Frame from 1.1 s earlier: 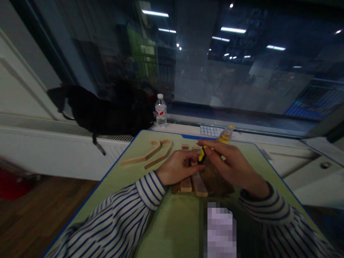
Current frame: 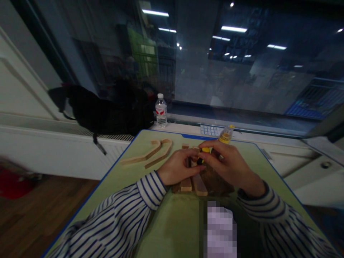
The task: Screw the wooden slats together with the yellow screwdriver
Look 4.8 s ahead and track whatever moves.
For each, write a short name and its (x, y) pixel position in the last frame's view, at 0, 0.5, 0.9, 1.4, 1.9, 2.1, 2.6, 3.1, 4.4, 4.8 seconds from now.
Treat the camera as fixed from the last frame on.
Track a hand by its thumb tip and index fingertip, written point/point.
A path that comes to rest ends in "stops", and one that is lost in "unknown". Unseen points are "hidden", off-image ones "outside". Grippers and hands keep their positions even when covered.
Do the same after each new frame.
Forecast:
left hand: (204, 168)/(204, 159) (203, 166)/(199, 162) (202, 166)/(203, 161) (200, 167)/(204, 165) (204, 168)/(201, 161) (203, 167)/(199, 162) (201, 166)/(202, 163) (200, 167)/(203, 167) (200, 166)/(204, 163) (200, 166)/(205, 162)
right hand: (200, 156)/(197, 149) (205, 154)/(196, 142) (202, 155)/(194, 147) (200, 158)/(200, 152) (200, 157)/(200, 150) (204, 155)/(198, 142) (202, 154)/(197, 147) stops

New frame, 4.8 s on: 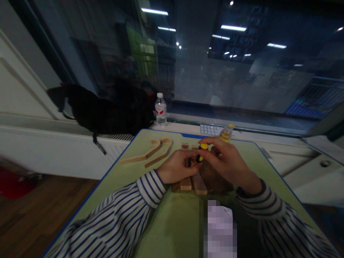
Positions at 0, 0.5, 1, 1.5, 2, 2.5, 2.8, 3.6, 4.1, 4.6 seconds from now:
left hand: (200, 165)/(205, 161) (203, 165)/(200, 160) (200, 165)/(201, 163) (199, 166)/(202, 166) (203, 167)/(200, 161) (201, 165)/(200, 164) (200, 165)/(200, 167) (204, 166)/(201, 161) (201, 165)/(201, 165) (200, 166)/(201, 168)
right hand: (200, 153)/(198, 146) (204, 152)/(198, 140) (202, 153)/(197, 145) (199, 154)/(199, 146) (201, 154)/(198, 140) (201, 153)/(196, 143) (200, 152)/(198, 144) (202, 154)/(197, 139) (200, 153)/(196, 145) (199, 154)/(198, 146)

